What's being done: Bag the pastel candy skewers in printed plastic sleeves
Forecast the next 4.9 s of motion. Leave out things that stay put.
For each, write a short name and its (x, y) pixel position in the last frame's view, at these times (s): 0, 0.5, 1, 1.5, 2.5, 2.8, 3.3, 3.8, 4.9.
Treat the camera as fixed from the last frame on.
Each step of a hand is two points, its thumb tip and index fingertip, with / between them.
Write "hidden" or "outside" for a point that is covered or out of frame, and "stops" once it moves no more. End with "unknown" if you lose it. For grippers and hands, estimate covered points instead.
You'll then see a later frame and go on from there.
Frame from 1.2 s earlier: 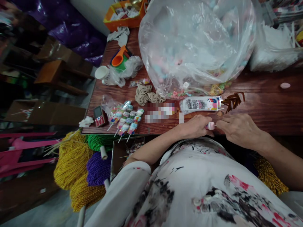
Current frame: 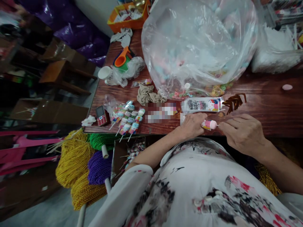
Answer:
pastel candy skewer with pink end: (205, 125) (202, 124) (201, 128) (199, 116) (201, 129) (194, 138) hidden hidden (197, 126)
printed plastic sleeve: (202, 125) (201, 124) (200, 128) (199, 116) (201, 129) (194, 138) hidden hidden (197, 126)
left hand: (200, 126)/(204, 123) (209, 127)/(208, 124) (215, 119)/(210, 119) (203, 104)/(201, 108) (210, 119)/(206, 125) (209, 132)/(204, 135) (205, 131)/(203, 136) (208, 132)/(207, 134) (203, 117)/(202, 119)
right hand: (225, 127)/(223, 129) (217, 123)/(213, 123) (230, 115)/(217, 116) (215, 113)/(220, 93) (218, 111)/(217, 105) (213, 126)/(207, 128) (213, 129)/(206, 125) (210, 129)/(213, 135) (243, 108)/(241, 108)

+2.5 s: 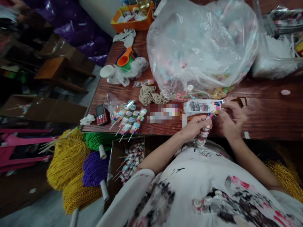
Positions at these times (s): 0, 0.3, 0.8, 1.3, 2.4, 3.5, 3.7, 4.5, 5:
pastel candy skewer with pink end: (205, 130) (198, 139) hidden hidden (200, 128) (205, 128) stops
printed plastic sleeve: (205, 130) (198, 139) hidden hidden (200, 128) (205, 128) stops
gold twist tie: hidden hidden hidden hidden hidden (253, 120) (254, 121) (213, 120) (214, 119)
left hand: (215, 120)/(210, 127) (214, 133)/(208, 136) (208, 133)/(206, 137) (211, 134)/(210, 135) (207, 119)/(205, 120) (212, 123)/(209, 123) (211, 122)/(208, 121) (214, 123)/(212, 126) (215, 121)/(213, 126)
right hand: (222, 113)/(222, 107) (216, 127)/(210, 129) (216, 131)/(209, 127) (213, 131)/(215, 136) (245, 111)/(242, 111) (262, 124)/(259, 120) (260, 125)/(258, 123) (215, 122)/(209, 120) (215, 128)/(218, 122)

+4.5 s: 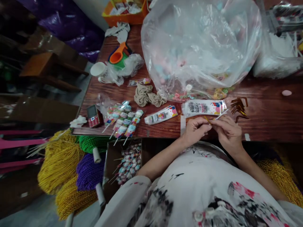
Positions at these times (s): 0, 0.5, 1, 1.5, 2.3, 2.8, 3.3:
pastel candy skewer with pink end: (205, 131) (204, 129) (206, 145) (200, 151) (226, 131) (202, 119) (163, 150)
printed plastic sleeve: (205, 131) (204, 129) (206, 145) (200, 151) (226, 131) (202, 119) (163, 150)
gold twist tie: (211, 123) (213, 122) (220, 137) (215, 156) (214, 122) (211, 118) hidden
left hand: (213, 127)/(210, 129) (214, 125)/(211, 129) (224, 145)/(217, 145) (215, 161)/(212, 158) (219, 111)/(218, 103) (208, 123)/(211, 121) (162, 150)/(167, 151)
right hand: (214, 125)/(208, 123) (214, 131)/(217, 124) (226, 144)/(220, 145) (219, 154)/(214, 154) (216, 122)/(218, 126) (211, 122)/(212, 125) unknown

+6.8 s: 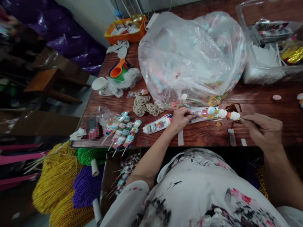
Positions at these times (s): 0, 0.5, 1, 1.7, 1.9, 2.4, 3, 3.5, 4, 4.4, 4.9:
pastel candy skewer with white end: (223, 113) (217, 120) (224, 118) (220, 120) (217, 121) (208, 119) (210, 126) (201, 131) (198, 130) (199, 135) (202, 142)
printed plastic sleeve: (201, 114) (202, 114) (202, 115) (201, 116) (201, 116) (198, 117) (194, 127) (193, 129) (189, 127) (191, 131) (201, 143)
left hand: (195, 115)/(191, 116) (194, 117)/(191, 119) (195, 118)/(192, 120) (195, 120)/(191, 121) (195, 120)/(191, 121) (193, 120)/(193, 119) (201, 134)/(201, 131) (210, 138)/(206, 133) (196, 131)/(199, 128) (204, 136)/(207, 132) (216, 132)/(211, 133)
right hand: (241, 121)/(239, 119) (240, 127)/(235, 123) (253, 128)/(245, 124) (243, 126)/(239, 125) (240, 129)/(235, 127) (229, 125)/(224, 123) (234, 129)/(226, 128) (220, 136)/(216, 136) (215, 133)/(214, 135) (209, 134)/(206, 136) (221, 124)/(217, 125)

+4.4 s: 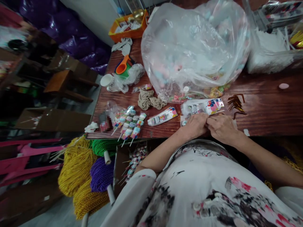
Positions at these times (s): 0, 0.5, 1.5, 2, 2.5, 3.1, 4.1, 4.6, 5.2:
pastel candy skewer with white end: (201, 125) (203, 131) (208, 123) (207, 130) hidden hidden (200, 127) (203, 130) (196, 132)
printed plastic sleeve: (193, 122) (202, 132) (208, 123) (207, 130) hidden hidden (200, 127) (203, 130) (196, 132)
gold twist tie: hidden hidden hidden hidden hidden hidden (247, 101) (247, 112) (270, 117)
left hand: (205, 126)/(209, 123) (216, 120)/(212, 122) (210, 117)/(211, 123) (214, 123)/(212, 126) (213, 133)/(208, 135) (211, 137)/(207, 141) (208, 118)/(207, 119) (211, 121)/(209, 122) (201, 122)/(199, 124)
right hand: (210, 124)/(208, 126) (221, 113)/(217, 114) (213, 118)/(212, 118) (217, 118)/(215, 110) unknown

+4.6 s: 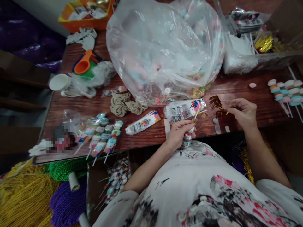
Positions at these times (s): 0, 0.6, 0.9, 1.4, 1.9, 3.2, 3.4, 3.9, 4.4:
pastel candy skewer with white end: (188, 134) (181, 137) (182, 137) (189, 135) (185, 134) (186, 150) (184, 152) (185, 136) (201, 109)
printed plastic sleeve: (188, 134) (181, 137) (182, 137) (189, 135) (185, 134) (186, 150) (184, 152) (185, 136) (201, 109)
gold twist tie: (227, 112) (245, 115) (237, 116) (201, 127) (190, 125) (202, 147) (201, 151) (196, 145) hidden
left hand: (195, 125)/(193, 125) (185, 127)/(184, 128) (187, 127)/(186, 127) (195, 125)/(195, 124) (191, 126)/(191, 132) (204, 154)/(200, 152) (200, 157)/(197, 149) (189, 139)/(183, 132) (198, 118)/(200, 117)
right hand: (227, 107)/(229, 105) (246, 116)/(245, 113) (240, 117)/(236, 116) (210, 127)/(207, 126) (193, 127)/(186, 124) (209, 150)/(200, 153) (206, 156)/(199, 159) (200, 142)/(198, 145) (197, 126)/(198, 130)

